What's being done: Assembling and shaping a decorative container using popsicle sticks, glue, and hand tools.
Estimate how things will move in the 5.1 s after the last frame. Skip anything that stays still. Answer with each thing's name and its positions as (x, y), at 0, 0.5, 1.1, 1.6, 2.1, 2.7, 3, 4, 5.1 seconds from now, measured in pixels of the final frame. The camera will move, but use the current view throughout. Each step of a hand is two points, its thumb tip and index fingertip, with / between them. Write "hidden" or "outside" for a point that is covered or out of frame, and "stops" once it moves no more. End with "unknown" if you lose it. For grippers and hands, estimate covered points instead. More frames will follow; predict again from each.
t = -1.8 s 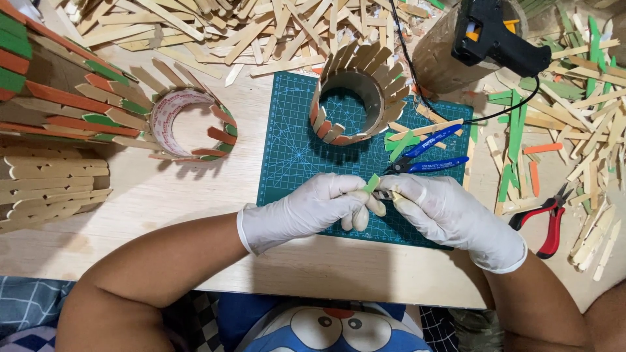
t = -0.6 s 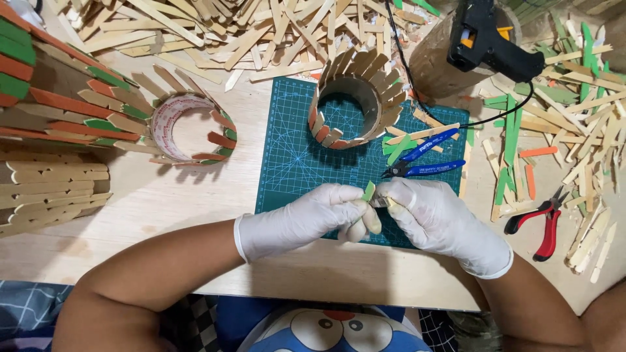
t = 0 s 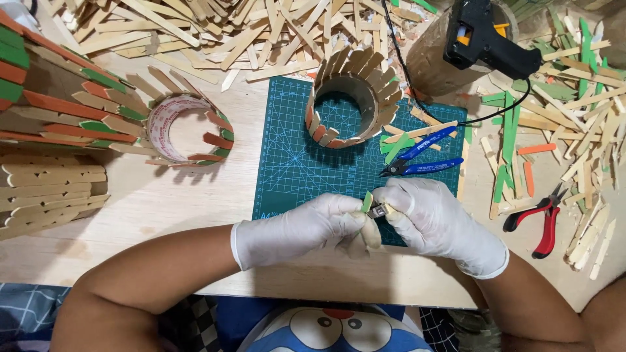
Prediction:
small green popsicle stick piece: (367, 202) (365, 201) (366, 200) (365, 199) (365, 201) (365, 202) (361, 193) (364, 177) (364, 180)
craft knife with cream handle: (386, 209) (386, 207) (386, 206) (385, 204) (385, 207) (385, 208) (381, 201) (395, 187) (381, 189)
left hand: (365, 220)/(376, 241) (365, 217)/(374, 237) (364, 218)/(370, 240) (365, 213)/(372, 233) (366, 220)/(372, 242) (365, 220)/(372, 239) (359, 208)/(364, 222) (360, 192)/(375, 204) (359, 191)/(371, 208)
right hand: (386, 207)/(373, 205) (387, 203)/(373, 201) (387, 205)/(372, 205) (386, 201)/(375, 205) (385, 202)/(375, 206) (383, 202)/(372, 206) (381, 198)/(362, 195) (397, 190)/(381, 176) (374, 184)/(367, 176)

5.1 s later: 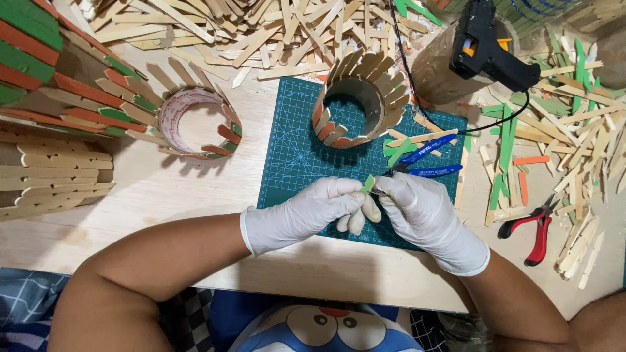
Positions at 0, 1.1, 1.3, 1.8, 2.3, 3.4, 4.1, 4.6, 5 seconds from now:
small green popsicle stick piece: (369, 185) (370, 199) (371, 199) (371, 199) (371, 200) (373, 186) (373, 193) (367, 183) (366, 182)
craft knife with cream handle: (385, 195) (385, 209) (386, 210) (386, 210) (386, 210) (387, 202) (387, 203) (386, 190) (385, 193)
left hand: (364, 195)/(374, 212) (370, 216)/(371, 238) (368, 220)/(373, 236) (365, 221)/(372, 239) (368, 223)/(373, 238) (366, 204)/(370, 219) (363, 211)/(363, 234) (362, 196)/(365, 218) (363, 193)/(353, 217)
right hand: (379, 189)/(372, 180) (377, 207)/(372, 202) (377, 206)/(375, 204) (379, 205)/(375, 202) (378, 204)/(370, 200) (384, 202)/(372, 194) (392, 203)/(379, 215) (394, 191)/(370, 186) (386, 199)/(365, 179)

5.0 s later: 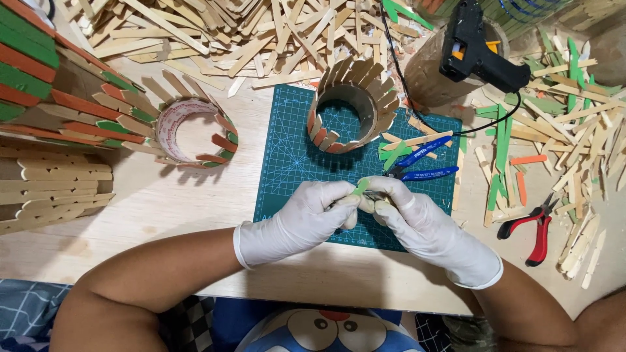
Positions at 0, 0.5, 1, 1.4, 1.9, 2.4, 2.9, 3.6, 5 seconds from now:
left hand: (359, 198)/(349, 222) (352, 195)/(366, 211) (357, 205)/(366, 224) (358, 210)/(365, 229) (355, 207)/(360, 226) (357, 208)/(362, 226) (353, 199)/(365, 212) (359, 211)/(365, 226) (358, 206)/(366, 220)
right hand: (382, 203)/(361, 184) (382, 199)/(360, 178) (378, 216)/(362, 197) (377, 210)/(368, 203) (383, 208)/(368, 205) (377, 208)/(365, 198) (385, 204)/(368, 201) (382, 207)/(368, 199) (372, 206)/(367, 194)

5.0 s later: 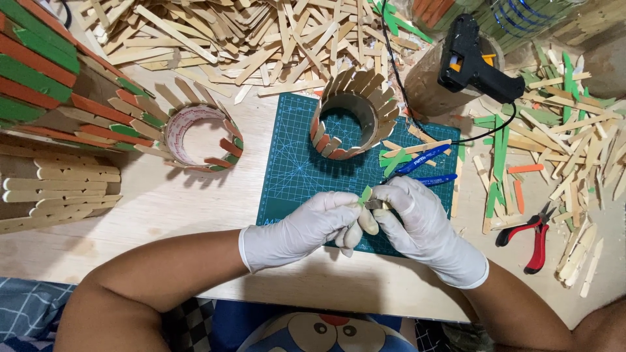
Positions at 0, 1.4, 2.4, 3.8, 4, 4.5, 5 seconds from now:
small green popsicle stick piece: (365, 196) (367, 208) (375, 213) (365, 200) (363, 191) (347, 170) (348, 181)
craft knife with cream handle: (382, 205) (404, 200) (403, 203) (389, 211) (408, 221) (400, 232) (383, 235)
left hand: (359, 209)/(366, 224) (355, 204)/(370, 220) (363, 214)/(378, 216) (357, 206)/(369, 214) (354, 198)/(369, 194) (351, 175)/(368, 174) (348, 198)/(365, 188)
right hand: (372, 210)/(367, 198) (382, 202)/(377, 193) (388, 203)/(377, 193) (387, 217)/(360, 179) (395, 225)/(377, 180) (403, 229)/(383, 211) (433, 195)/(405, 149)

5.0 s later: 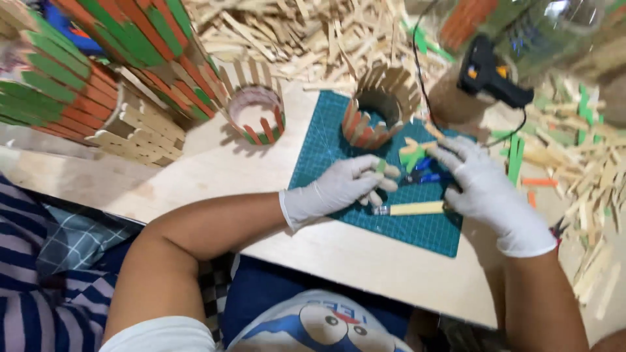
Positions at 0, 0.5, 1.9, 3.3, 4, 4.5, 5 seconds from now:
small green popsicle stick piece: (380, 166) (385, 169) (384, 179) (389, 174) stops
blue-handled flush cutters: (423, 172) (427, 177) (411, 188) (411, 185) (409, 185) (409, 184) (428, 187)
plain pointed popsicle stick: (419, 148) (428, 147) (433, 156) stops
left hand: (380, 179)/(394, 174) (385, 176)/(401, 178) (387, 178)/(389, 188) (387, 180)/(394, 173) (386, 182)/(396, 171) (386, 180)/(395, 170) (385, 180)/(389, 167)
right hand: (453, 192)/(430, 148) (440, 195)/(430, 159) (413, 201)/(406, 172) (413, 195)/(405, 171) (405, 188)/(403, 180) (400, 187)/(404, 181) (430, 190)/(424, 183)

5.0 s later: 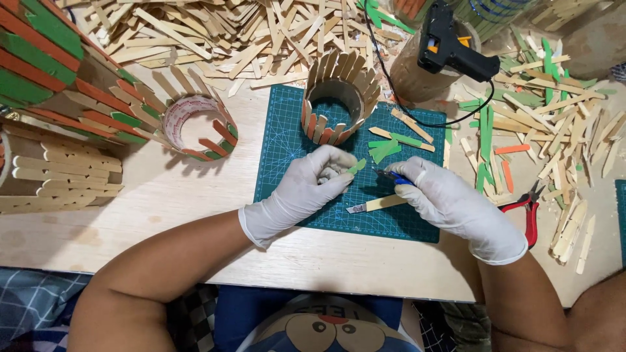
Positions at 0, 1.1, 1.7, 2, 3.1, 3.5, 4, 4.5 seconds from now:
right hand: (399, 182)/(392, 172) (404, 184)/(407, 177) (399, 182)/(406, 177) (403, 182)/(406, 175) (395, 183)/(402, 177) (390, 183)/(388, 169) (390, 182)/(384, 173) (387, 180)/(383, 172)

